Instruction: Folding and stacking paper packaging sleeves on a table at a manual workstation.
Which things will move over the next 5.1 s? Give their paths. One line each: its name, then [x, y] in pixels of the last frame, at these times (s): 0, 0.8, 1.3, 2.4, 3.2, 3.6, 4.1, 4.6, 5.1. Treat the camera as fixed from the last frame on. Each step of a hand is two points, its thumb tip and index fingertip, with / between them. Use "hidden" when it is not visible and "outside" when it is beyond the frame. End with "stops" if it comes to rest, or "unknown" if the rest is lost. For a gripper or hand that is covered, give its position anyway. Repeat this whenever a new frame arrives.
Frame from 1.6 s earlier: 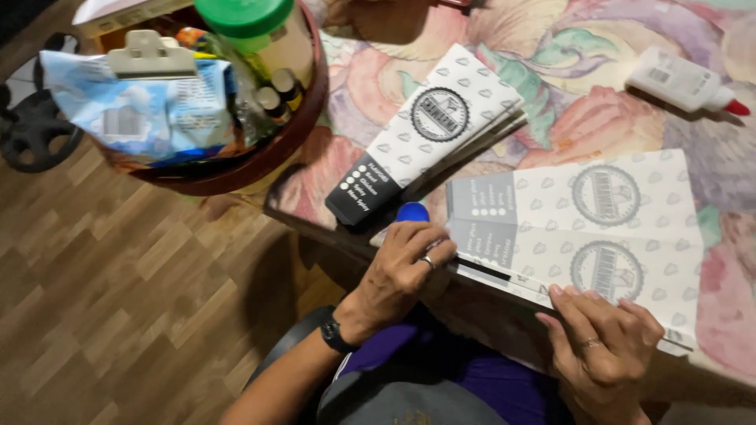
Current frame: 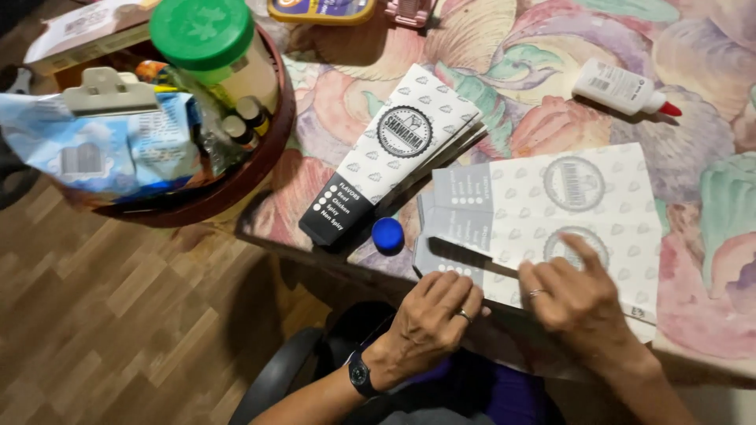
printed shawarma paper sleeve: [543, 230] [530, 229] [540, 242] [544, 244] [548, 249] [546, 248] [547, 246] [545, 246] [537, 245]
left hand: [489, 304]/[479, 288] [497, 294]/[478, 253] [492, 285]/[476, 257] [467, 243]/[463, 242] [460, 243]/[476, 240] [463, 243]/[476, 240] [473, 248]/[468, 259] [496, 251]/[471, 265] [490, 269]/[508, 248]
right hand: [530, 260]/[536, 279] [506, 167]/[510, 164] [500, 261]/[503, 251] [534, 277]/[529, 264] [625, 309]/[605, 290] [642, 307]/[611, 291] [609, 294]/[613, 289] [607, 309]/[608, 300] [618, 325]/[588, 298]

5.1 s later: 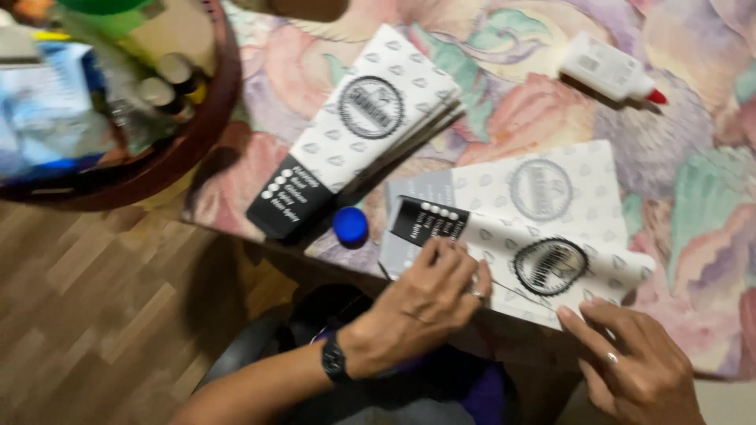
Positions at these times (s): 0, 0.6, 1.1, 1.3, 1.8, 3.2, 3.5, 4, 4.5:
blue bottle cap: [350, 224] [350, 224] [494, 239] [456, 218] [587, 234] [599, 315] [590, 260] [441, 212] [608, 265]
printed shawarma paper sleeve: [517, 256] [524, 261] [494, 253] [486, 244] [506, 249] [512, 247] [510, 243] [513, 250] [504, 260]
left hand: [467, 284]/[488, 262] [462, 305]/[486, 283] [483, 308]/[501, 287] [473, 305]/[497, 290] [462, 289]/[505, 276] [455, 287]/[514, 274] [459, 291]/[515, 274] [451, 305]/[505, 287] [434, 304]/[501, 290]
right hand: [591, 340]/[565, 315] [392, 268]/[371, 235] [492, 274]/[466, 245] [459, 240]/[434, 217] [577, 255]/[568, 220] [592, 330]/[593, 304] [574, 289]/[570, 258] [456, 228]/[434, 213] [604, 289]/[605, 259]

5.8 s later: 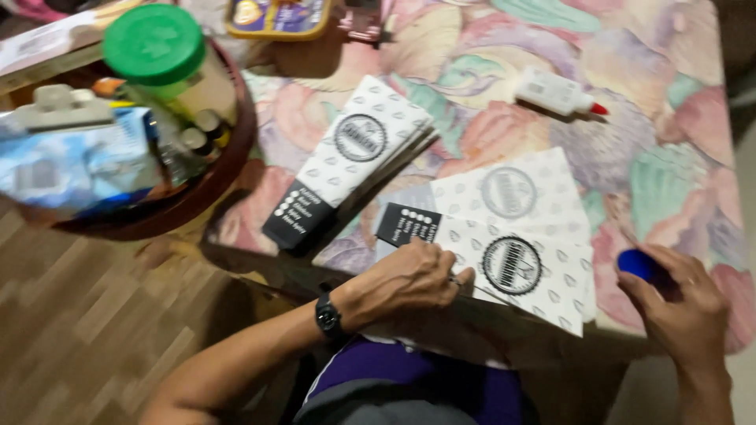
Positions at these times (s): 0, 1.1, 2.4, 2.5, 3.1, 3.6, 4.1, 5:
printed shawarma paper sleeve: [482, 254] [348, 156] [346, 161] stops
printed shawarma paper sleeve: [482, 205] [482, 205] [481, 230] stops
left hand: [449, 269]/[460, 268] [347, 218]/[320, 167] [398, 285]/[393, 229] [397, 284]/[393, 235] [409, 280]/[391, 239] stops
right hand: [624, 275]/[647, 249] [623, 275]/[646, 244] [563, 325]/[587, 287] [565, 322]/[586, 289] [499, 306]/[500, 286] [493, 298]/[494, 283] [496, 291]/[496, 285] [496, 284]/[498, 284]

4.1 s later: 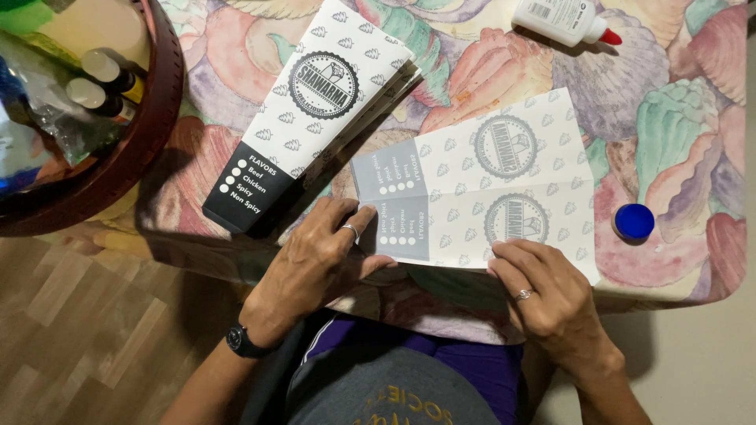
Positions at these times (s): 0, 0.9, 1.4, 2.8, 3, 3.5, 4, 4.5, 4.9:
left hand: [395, 260]/[370, 213] [398, 260]/[369, 214] [401, 257]/[369, 215] [400, 257]/[370, 212] [400, 257]/[370, 213] [400, 256]/[370, 211] [407, 253]/[393, 232] [400, 243]/[401, 244] [401, 248]/[403, 247]
right hand: [494, 265]/[494, 260] [493, 258]/[496, 258] [489, 259]/[493, 259] [480, 266]/[486, 260] [479, 267]/[486, 261] [481, 261]/[488, 257] [487, 253]/[494, 253] [484, 261]/[491, 260] [432, 262]/[437, 256]

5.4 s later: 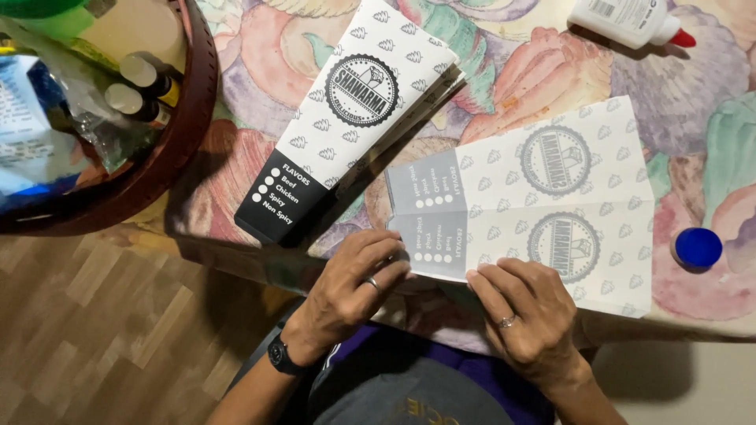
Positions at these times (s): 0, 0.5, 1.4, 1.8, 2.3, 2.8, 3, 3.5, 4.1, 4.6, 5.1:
left hand: [404, 268]/[402, 260] [412, 265]/[400, 255] [410, 250]/[399, 252] [404, 252]/[395, 249] [427, 293]/[444, 261] [426, 284]/[469, 271] [430, 287]/[470, 269] [425, 275]/[497, 268] [422, 275]/[520, 272] stops
right hand: [477, 281]/[473, 273] [479, 279]/[481, 264] [473, 265]/[482, 266] [477, 266]/[483, 268] [493, 270]/[507, 269] [505, 274]/[512, 272] [500, 273]/[513, 277] [548, 280]/[555, 279] [544, 280]/[557, 278] [566, 284]/[577, 284] [580, 285]/[597, 286]

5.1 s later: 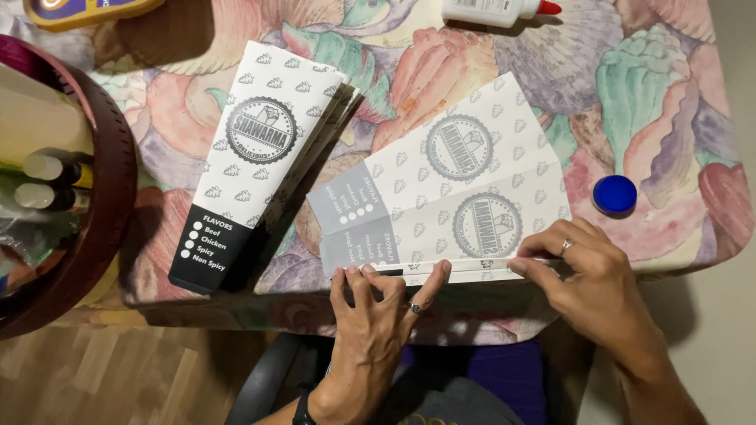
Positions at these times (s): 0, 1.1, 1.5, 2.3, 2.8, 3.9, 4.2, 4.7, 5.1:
blue bottle cap: [614, 195] [614, 195] [614, 195] [566, 263] [575, 269] [428, 283] [389, 271] [422, 286] [329, 277]
printed shawarma paper sleeve: [442, 197] [445, 199] [443, 203] [440, 201] [436, 203] [428, 211] [421, 214] [446, 209] [447, 207]
left hand: [363, 288]/[447, 266] [361, 283]/[445, 267] [362, 285]/[445, 267] [362, 286]/[442, 264] [364, 287]/[438, 264] [379, 307]/[383, 274] [383, 299]/[387, 272] [428, 305]/[408, 291] [338, 306]/[328, 304]
right hand: [509, 261]/[523, 258] [545, 247]/[554, 249] [598, 220]/[625, 208] [542, 280]/[550, 258] [553, 280]/[566, 264] [418, 302]/[408, 273] [403, 292]/[393, 242] [469, 284]/[461, 278] [464, 277]/[460, 275]

